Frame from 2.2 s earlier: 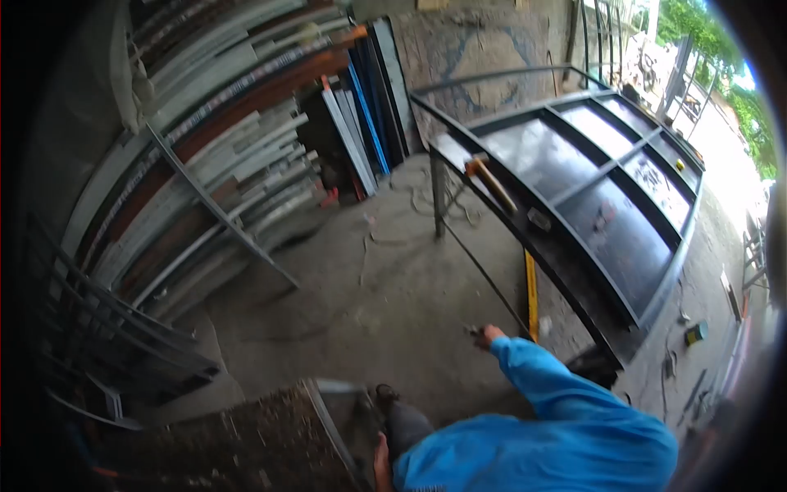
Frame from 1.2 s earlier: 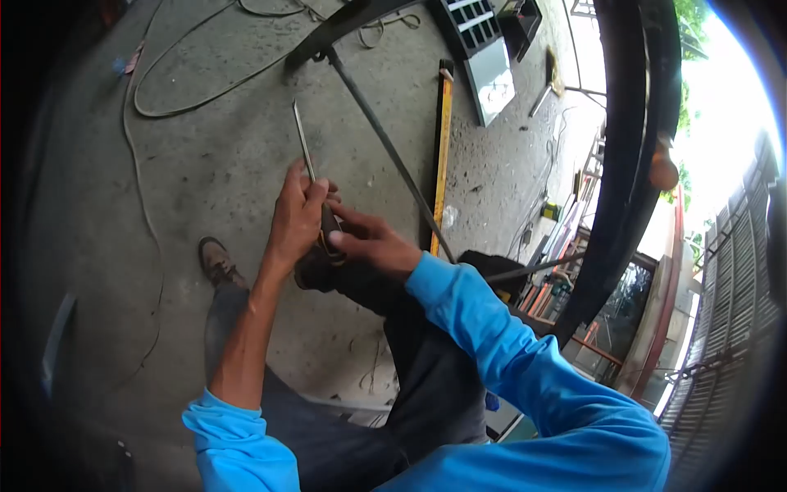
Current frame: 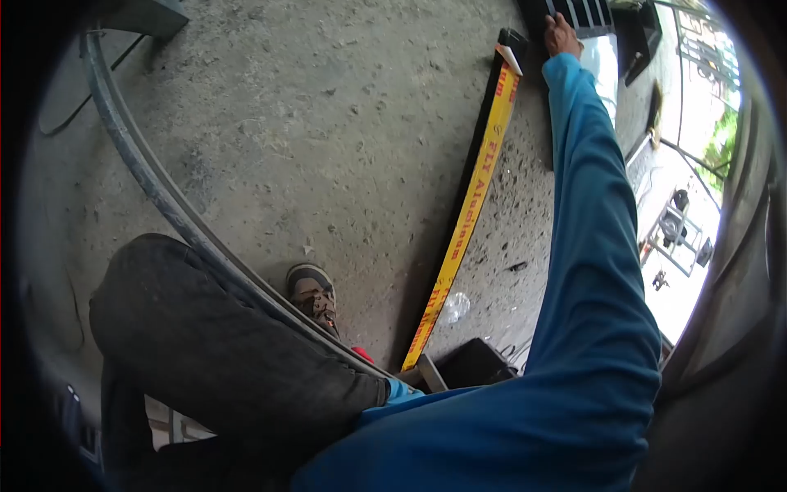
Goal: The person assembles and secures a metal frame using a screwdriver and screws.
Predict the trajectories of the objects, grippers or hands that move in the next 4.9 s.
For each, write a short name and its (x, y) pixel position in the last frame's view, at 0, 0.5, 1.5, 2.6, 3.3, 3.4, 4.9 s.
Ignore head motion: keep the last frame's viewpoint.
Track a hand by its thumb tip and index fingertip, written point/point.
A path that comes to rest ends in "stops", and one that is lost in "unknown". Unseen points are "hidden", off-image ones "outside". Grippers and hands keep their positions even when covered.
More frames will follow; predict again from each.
black compartment organizer box with lid: (578, 17) (564, 64) (457, 110) (469, 91) stops
handful of silver screws: hidden hidden hidden hidden (397, 119) (424, 107) (678, 475)
left hand: (100, 350)/(60, 309) (136, 352)/(94, 314) (155, 364)/(112, 329) (182, 355)/(134, 320) (194, 367)/(138, 333) (185, 368)/(129, 333) unknown
right hand: (549, 22)/(557, 20) (536, 115)/(546, 111) (328, 118)/(360, 100) (342, 112)/(359, 118) (396, 82)/(402, 103) (436, 79)/(427, 88) unknown

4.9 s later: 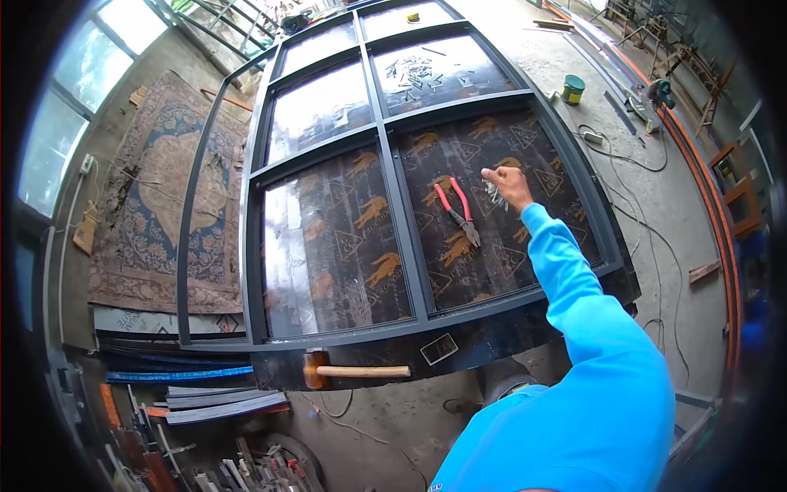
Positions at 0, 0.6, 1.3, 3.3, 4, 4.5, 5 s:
yellow and brown screwdriver: hidden (437, 367) hidden hidden (748, 216) (698, 148) (645, 104)
handful of silver screws: (494, 193) (492, 167) stops
single silver screw: hidden hidden hidden hidden hidden (674, 146) (626, 111)
left hand: (445, 462)/(439, 459) (419, 338)/(414, 321) (503, 157)/(502, 153) unknown
right hand: (484, 175)/(493, 185) (500, 217)/(494, 222) (492, 488)/(494, 488) unknown

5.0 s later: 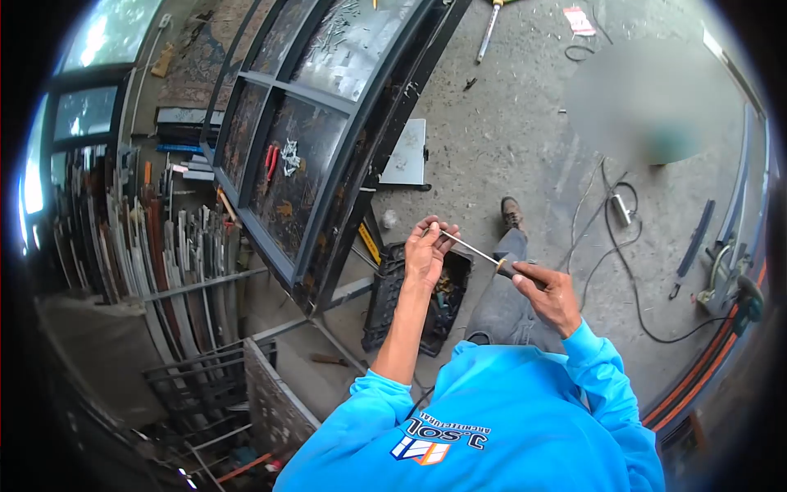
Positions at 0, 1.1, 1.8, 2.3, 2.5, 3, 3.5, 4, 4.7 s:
yellow and brown screwdriver: (498, 264) (409, 142) (410, 134) stops
single silver screw: (435, 228) (366, 121) (365, 120) (374, 105) (371, 108) (371, 108) (375, 101) (373, 104) (370, 109)
left hand: (434, 224)/(436, 218) (367, 124)/(370, 128) (366, 122)/(367, 125) (377, 121)/(383, 129) (381, 122)/(387, 129) (381, 122)/(386, 130) (393, 125)/(397, 128) stops
right hand: (518, 281)/(518, 267) (424, 142)/(424, 133) (427, 132)/(425, 123) (428, 130)/(423, 135) (427, 132)/(421, 140) (429, 152)/(431, 131) (429, 145)/(429, 118) (430, 148)/(432, 123) (445, 128)/(443, 135)

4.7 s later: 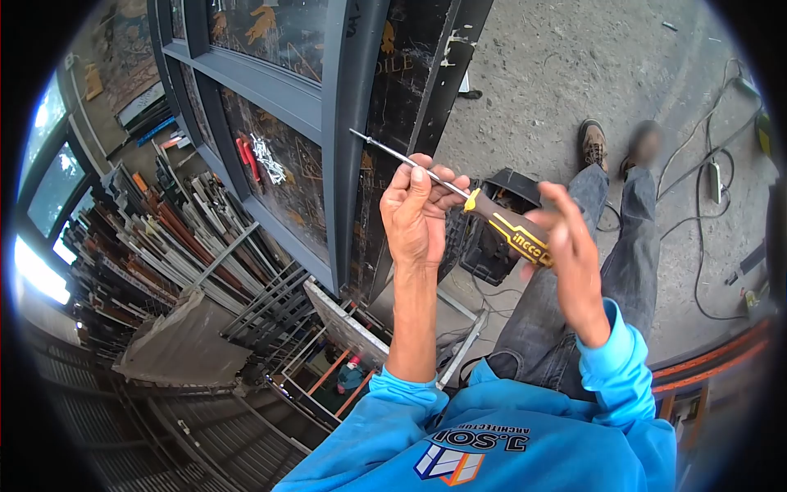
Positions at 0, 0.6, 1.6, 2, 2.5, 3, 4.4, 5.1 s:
yellow and brown screwdriver: (470, 199) (470, 195) (465, 200) (464, 200) (464, 199) (529, 195) (513, 206) (522, 198)
single silver screw: (359, 134) (359, 134) (359, 133) (358, 134) (356, 136) (399, 118) (395, 117) (393, 120)
dark grey metal window frame: (241, 76) (241, 76) (241, 76) (241, 76) (241, 75) (232, 63) stops
left hand: (417, 170)/(426, 159) (411, 164)/(425, 158) (411, 166)/(422, 159) (408, 162)/(421, 157) (342, 193)/(330, 191) (334, 185)/(324, 162) (457, 158)/(461, 142) (463, 150)/(456, 133)
right hand: (558, 220)/(544, 193) (527, 230)/(520, 202) (530, 233)/(513, 199) (510, 255)/(519, 204) (509, 258)/(532, 204) (579, 246)/(581, 195) (581, 237)/(556, 222) (559, 268)/(575, 219)

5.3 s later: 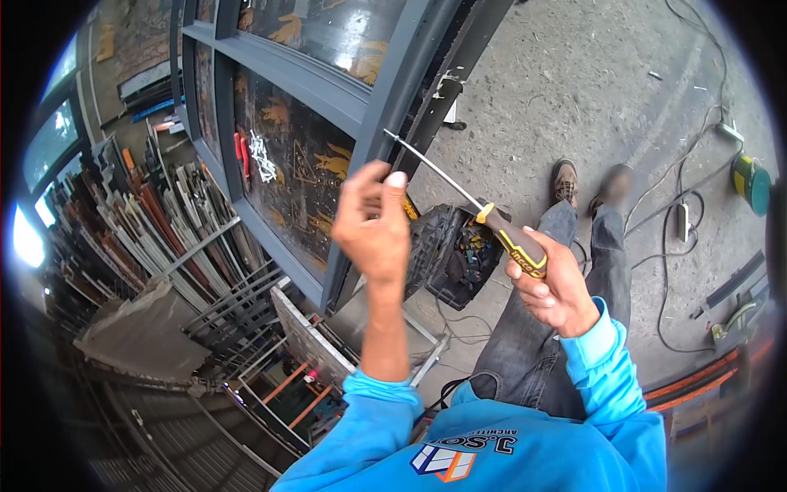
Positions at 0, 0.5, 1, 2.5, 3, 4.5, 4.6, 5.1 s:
yellow and brown screwdriver: (482, 212) (493, 201) (491, 203) (492, 197) (486, 204) (491, 194) (495, 190) (490, 196)
dark grey metal window frame: (252, 55) (252, 55) outside (249, 51) stops
left hand: (408, 174)/(377, 155) (442, 183)/(434, 163) (425, 166)/(430, 158) (436, 171)/(435, 159) (427, 167)/(434, 167) (424, 166)/(432, 165) stops
right hand: (537, 235)/(518, 219) (528, 223)/(518, 202) (517, 243)/(524, 209) (539, 229)/(534, 204) (520, 244)/(519, 220) (534, 237)/(538, 203) (535, 233)/(546, 191) (527, 251)/(545, 200)

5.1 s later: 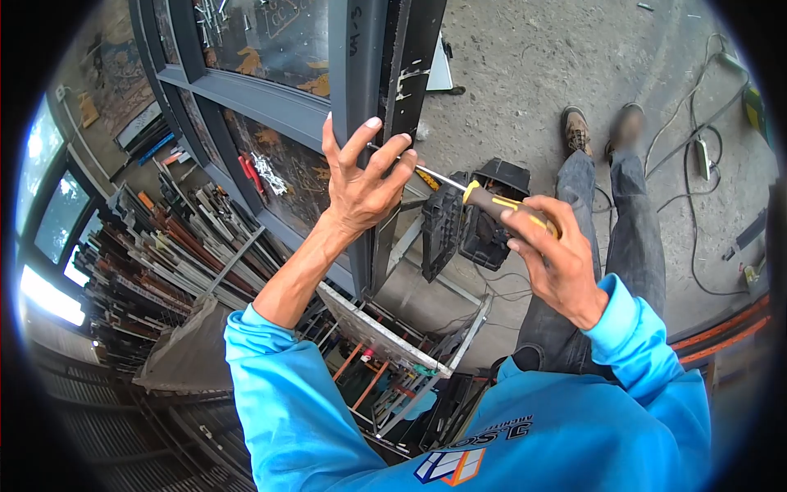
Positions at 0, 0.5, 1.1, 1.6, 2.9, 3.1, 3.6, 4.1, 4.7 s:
yellow and brown screwdriver: (469, 191) (471, 184) (461, 205) (472, 194) (475, 191) (480, 187) (466, 198) (467, 193) (470, 191)
left hand: (408, 164)/(411, 161) (411, 168)/(380, 150) (428, 182)/(422, 167) (423, 173)/(412, 155) (372, 163)/(342, 129) (358, 157)/(343, 137) stops
right hand: (516, 239)/(525, 187) (529, 204)/(509, 200) (506, 224)/(490, 211) (504, 229)/(497, 201) (502, 216)/(493, 187) (503, 209)/(490, 184) (482, 231)/(486, 196) (479, 186)/(467, 209) (480, 223)/(492, 185)

